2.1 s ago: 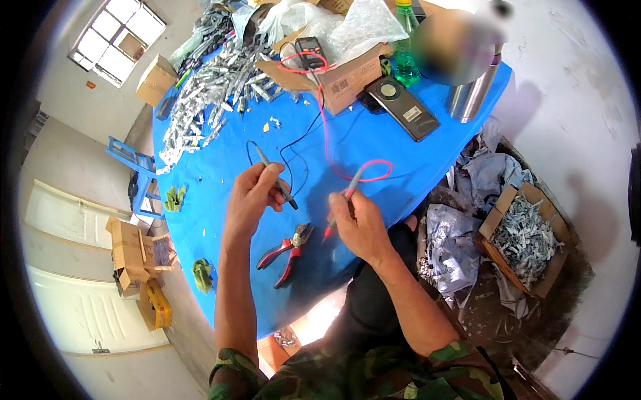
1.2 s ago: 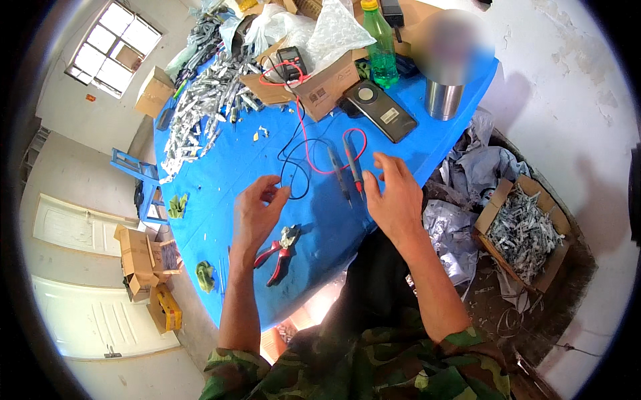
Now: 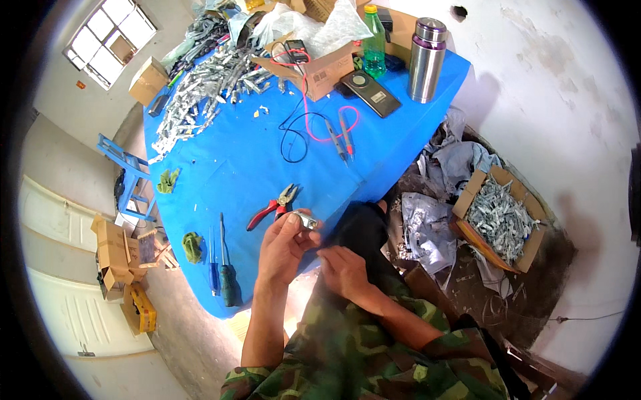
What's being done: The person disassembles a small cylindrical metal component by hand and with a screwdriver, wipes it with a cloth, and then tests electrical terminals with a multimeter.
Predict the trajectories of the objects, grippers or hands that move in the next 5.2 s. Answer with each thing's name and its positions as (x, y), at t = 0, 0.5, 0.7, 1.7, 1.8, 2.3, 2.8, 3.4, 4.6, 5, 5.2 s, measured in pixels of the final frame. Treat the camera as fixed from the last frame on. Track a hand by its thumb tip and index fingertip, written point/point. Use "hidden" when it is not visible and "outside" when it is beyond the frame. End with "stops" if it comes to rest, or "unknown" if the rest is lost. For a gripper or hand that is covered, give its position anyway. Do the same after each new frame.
small silver motor: (306, 220) (319, 243) (302, 288) hidden hidden hidden hidden hidden hidden hidden hidden
left hand: (290, 215)/(307, 213) (302, 236)/(317, 236) (292, 282)/(301, 284) (269, 343)/(276, 349) (280, 345)/(283, 351) (317, 343)/(317, 347) (312, 343)/(312, 345) (280, 329)/(282, 331) (209, 144)/(201, 141) (218, 126)/(209, 124) (218, 131)/(212, 133)
right hand: (325, 258)/(322, 253) (329, 258)/(323, 251) (331, 258)/(327, 253) (327, 259)/(323, 255) (327, 259)/(323, 255) (325, 255)/(323, 252) (318, 261)/(320, 256) (325, 249)/(325, 242) (313, 209)/(316, 204) (310, 216)/(313, 209) (310, 217)/(310, 211)

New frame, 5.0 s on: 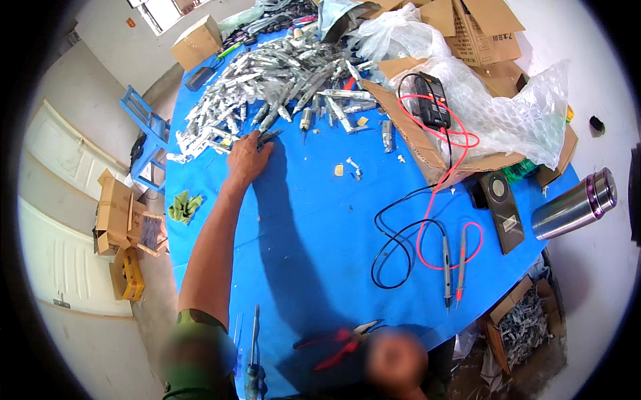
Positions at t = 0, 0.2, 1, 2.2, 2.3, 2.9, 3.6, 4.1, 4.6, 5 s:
long grey cylindrical component: (266, 139) (268, 148) (382, 355) hidden hidden (422, 354) (425, 358) (428, 362) (385, 380) (364, 374)
red-handled pliers: (343, 343) (343, 343) (343, 343) (343, 343) (343, 343) (343, 343) (343, 343) (343, 343) (332, 330) (295, 289)
left hand: (271, 147)/(258, 138) (270, 156)/(260, 154) (364, 364)/(384, 347) (489, 390)/(503, 362) (496, 392)/(512, 364) (345, 391)/(343, 383) unknown
right hand: (377, 344)/(382, 336) (376, 345)/(378, 338) (374, 366)/(381, 351) (434, 361)/(429, 356) (436, 363)/(431, 357) (416, 358)/(417, 347) (423, 360)/(424, 351) (426, 363)/(425, 355) (384, 385)/(382, 366) (364, 379)/(361, 365)

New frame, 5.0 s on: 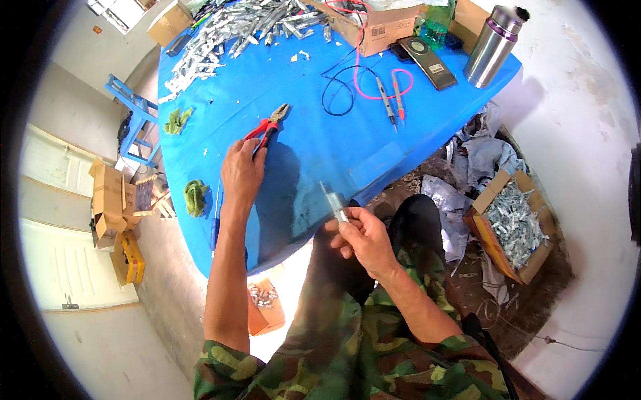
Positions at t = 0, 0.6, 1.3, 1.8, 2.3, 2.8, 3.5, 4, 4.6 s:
long grey cylindrical component: (339, 210) (336, 207) (340, 215) (336, 215) (338, 216) (329, 212) (332, 216) (338, 223) (327, 221)
balled-up green cloth: (195, 197) (195, 197) (320, 206) (327, 189) (333, 207) (311, 177) (314, 193) (327, 213) (305, 192)
left hand: (263, 149)/(257, 144) (208, 223)/(196, 215) (309, 226)/(309, 208) (325, 190)/(314, 191) (334, 217)/(321, 210) (311, 176)/(298, 177) (322, 192)/(309, 197) (332, 217)/(318, 218) (308, 191)/(295, 198)
right hand: (342, 222)/(337, 214) (340, 219)/(338, 214) (347, 228)/(340, 224) (341, 225)/(334, 225) (337, 223)/(329, 226) (335, 226)/(332, 224) (332, 227)/(336, 214) (334, 233)/(338, 219) (328, 229)/(335, 215)

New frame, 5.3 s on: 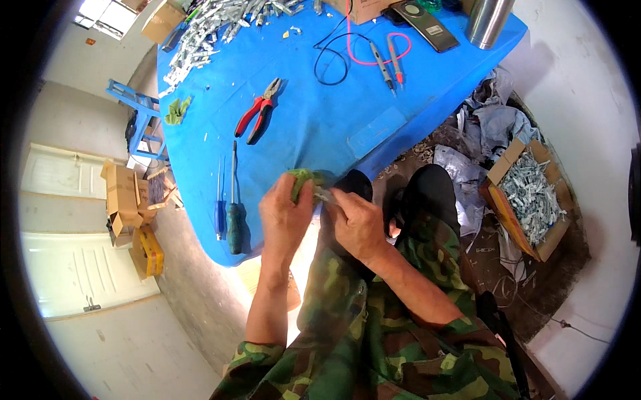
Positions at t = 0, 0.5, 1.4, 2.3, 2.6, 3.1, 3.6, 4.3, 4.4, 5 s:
balled-up green cloth: (303, 182) (312, 184) (313, 189) (307, 185) (294, 171) (269, 183) (308, 189) stops
left hand: (312, 183)/(301, 185) (319, 191)/(307, 192) (328, 198)/(316, 194) (311, 191)/(300, 191) (296, 171)/(286, 178) (267, 178)/(264, 184) (311, 189)/(301, 193) (312, 195)/(303, 199) (308, 189)/(299, 194) (310, 194)/(300, 198)
right hand: (331, 205)/(332, 190) (329, 204)/(330, 190) (325, 205)/(327, 189) (329, 209)/(332, 195) (329, 209)/(332, 197) (321, 206)/(324, 202) (322, 212)/(323, 197) stops

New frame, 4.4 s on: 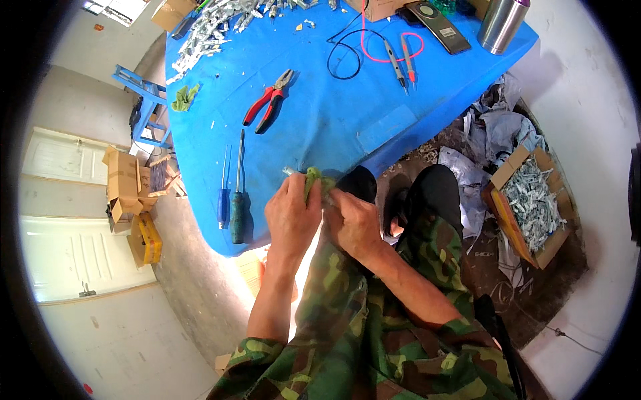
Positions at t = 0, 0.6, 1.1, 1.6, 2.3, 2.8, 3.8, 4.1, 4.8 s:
long grey cylindrical component: (325, 193) (327, 194) (316, 197) (321, 205) (325, 202) (338, 198) (375, 216) (370, 224) (361, 227)
balled-up green cloth: (316, 183) (317, 185) (287, 171) (309, 189) (318, 192) (232, 179) (207, 175) stops
left hand: (316, 182)/(306, 187) (318, 187)/(307, 190) (288, 170)/(278, 176) (307, 192)/(297, 194) (318, 195)/(309, 196) (225, 172)/(223, 179) (360, 245)/(353, 229) (362, 253)/(355, 244) (341, 245)/(334, 230)
right hand: (327, 207)/(330, 192) (330, 208)/(331, 193) (324, 210)/(327, 194) (322, 214)/(325, 201) (324, 213)/(328, 206) (345, 211)/(349, 202) (386, 216)/(375, 196) (379, 233)/(365, 206) (377, 219)/(367, 201)

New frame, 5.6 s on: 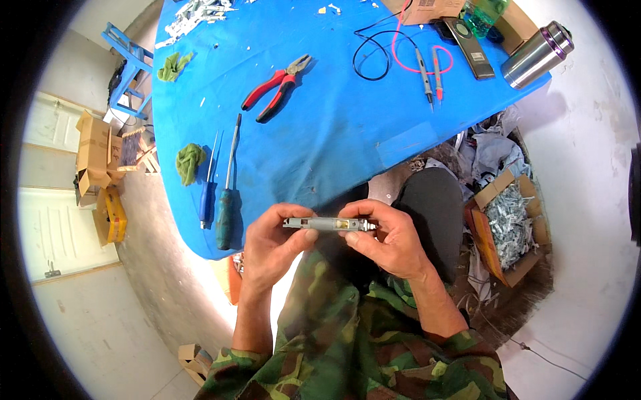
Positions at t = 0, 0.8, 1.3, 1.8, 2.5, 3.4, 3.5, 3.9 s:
long grey cylindrical component: (329, 224) (329, 199) (343, 190) (331, 191) (334, 193) (329, 191) stops
green-handled screwdriver: (225, 210) (225, 210) (223, 210) (241, 262) (250, 286) (252, 269) stops
left hand: (314, 232)/(306, 214) (262, 145)/(252, 131) (232, 217)/(215, 209) (239, 268)/(232, 252) (259, 294)/(245, 270) (261, 276)/(254, 254) (261, 276)/(254, 254) (263, 273)/(259, 257)
right hand: (352, 234)/(344, 218) (337, 209)/(331, 221) (347, 202)/(349, 216) (338, 203)/(335, 214) (338, 200)/(338, 207) (335, 199)/(343, 212) stops

